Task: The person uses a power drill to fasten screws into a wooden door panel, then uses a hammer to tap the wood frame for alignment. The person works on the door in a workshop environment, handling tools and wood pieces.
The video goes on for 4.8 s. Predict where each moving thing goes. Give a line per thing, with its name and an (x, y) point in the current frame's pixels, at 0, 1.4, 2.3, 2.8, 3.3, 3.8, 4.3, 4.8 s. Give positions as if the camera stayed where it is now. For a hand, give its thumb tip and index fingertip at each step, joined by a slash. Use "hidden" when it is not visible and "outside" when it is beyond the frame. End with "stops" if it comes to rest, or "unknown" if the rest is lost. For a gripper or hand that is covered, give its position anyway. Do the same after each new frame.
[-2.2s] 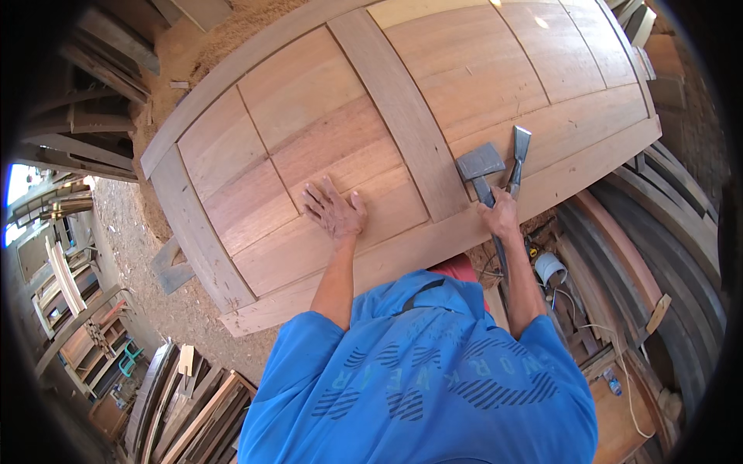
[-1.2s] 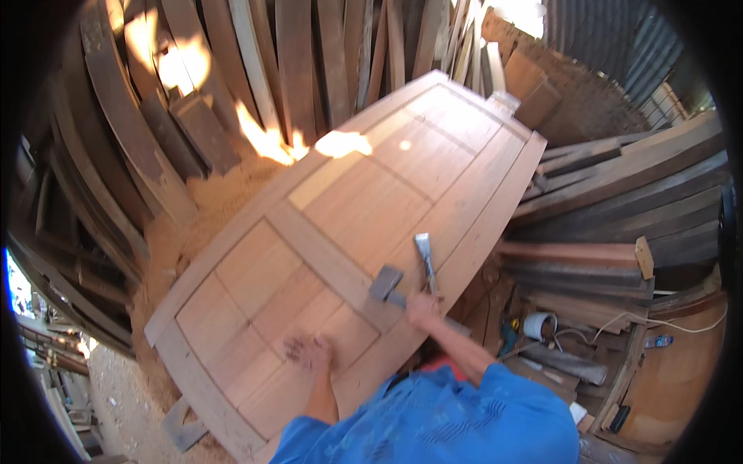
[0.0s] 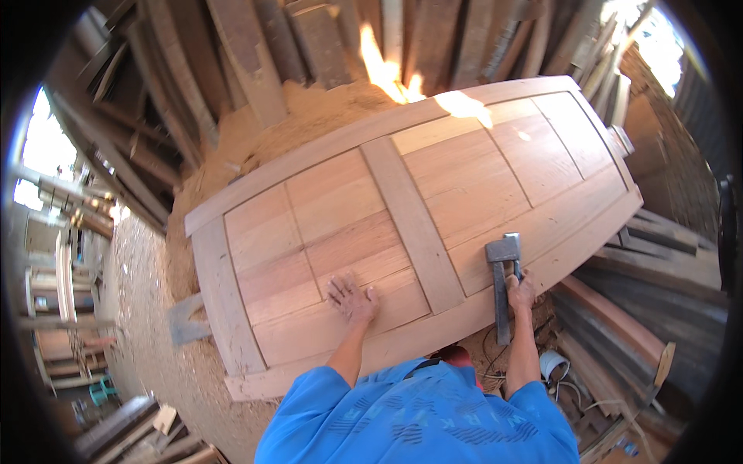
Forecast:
wide chisel with wooden handle: (517, 266) (383, 341) outside (282, 463) outside (204, 460) outside outside
left hand: (370, 289)/(346, 274) (368, 356)/(367, 336) (317, 462)/(316, 457) (281, 455)/(283, 450) outside/(241, 463) outside outside outside
right hand: (512, 279)/(521, 274) (402, 345)/(401, 331) (261, 354)/(248, 338) (246, 423)/(247, 417) (221, 451)/(219, 446) (209, 450)/(207, 445) (198, 424)/(197, 422) outside

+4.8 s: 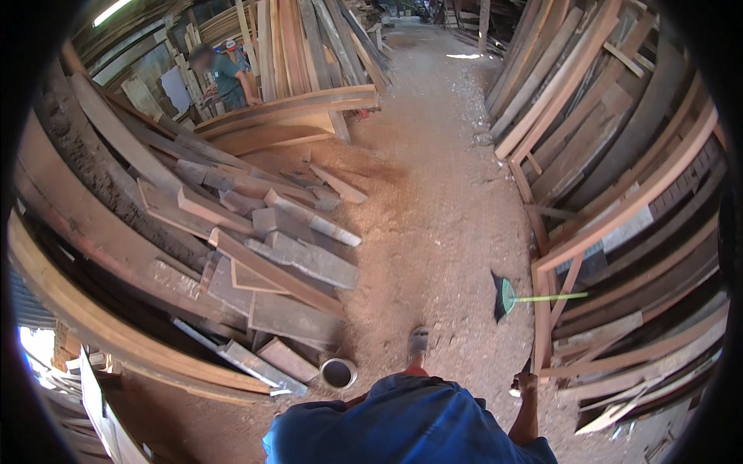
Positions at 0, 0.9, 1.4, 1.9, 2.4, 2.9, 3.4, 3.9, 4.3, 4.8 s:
wide chisel with wooden handle: (522, 376) (518, 228) (483, 166) (444, 116) (414, 85) (360, 78) (328, 76) (302, 83) (282, 85) (246, 92)
left hand: (379, 385)/(376, 389) (412, 234)/(410, 239) (408, 180)/(408, 185) (399, 109)/(402, 114) (395, 91)/(397, 94) (361, 74)/(364, 75) (330, 80)/(333, 83) (311, 86)/(304, 91) (284, 84)/(280, 84) (249, 87)/(246, 91)
right hand: (517, 374)/(516, 377) (515, 231)/(517, 236) (480, 165)/(481, 169) (477, 144)/(481, 147) (413, 86)/(414, 87) (368, 75)/(365, 77) (338, 71)/(331, 73) (302, 78)/(301, 82) (279, 78)/(278, 83) (263, 67)/(264, 65)

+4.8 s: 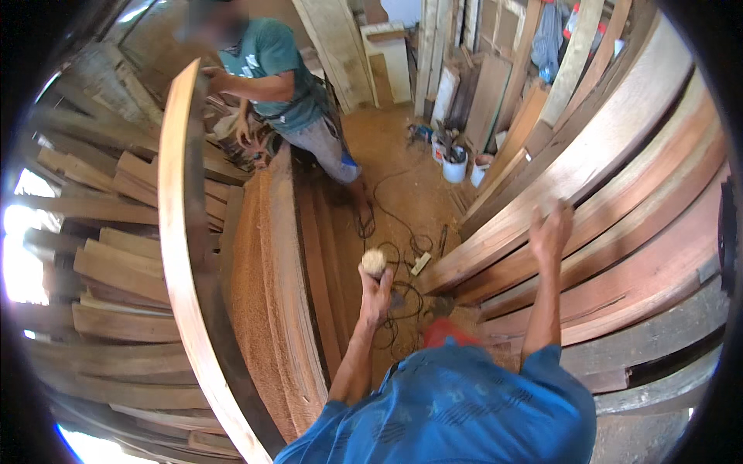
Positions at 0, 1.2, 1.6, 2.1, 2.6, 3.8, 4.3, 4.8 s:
wide chisel with wooden handle: (374, 264) (451, 138) (453, 146) (451, 156) (446, 165) (457, 161) hidden hidden
left hand: (388, 268)/(376, 259) (456, 138)/(452, 129) (453, 148)/(453, 142) (453, 162)/(456, 157) (452, 166)/(449, 159) (435, 201)/(435, 202) (467, 203)/(468, 204) (496, 233)/(483, 243)
right hand: (539, 207)/(554, 195) (611, 171)/(635, 165) (620, 193)/(642, 182) (625, 192)/(647, 176) (627, 196)/(649, 183) (616, 235)/(639, 225) (585, 158)/(607, 164) (500, 352)/(500, 359)

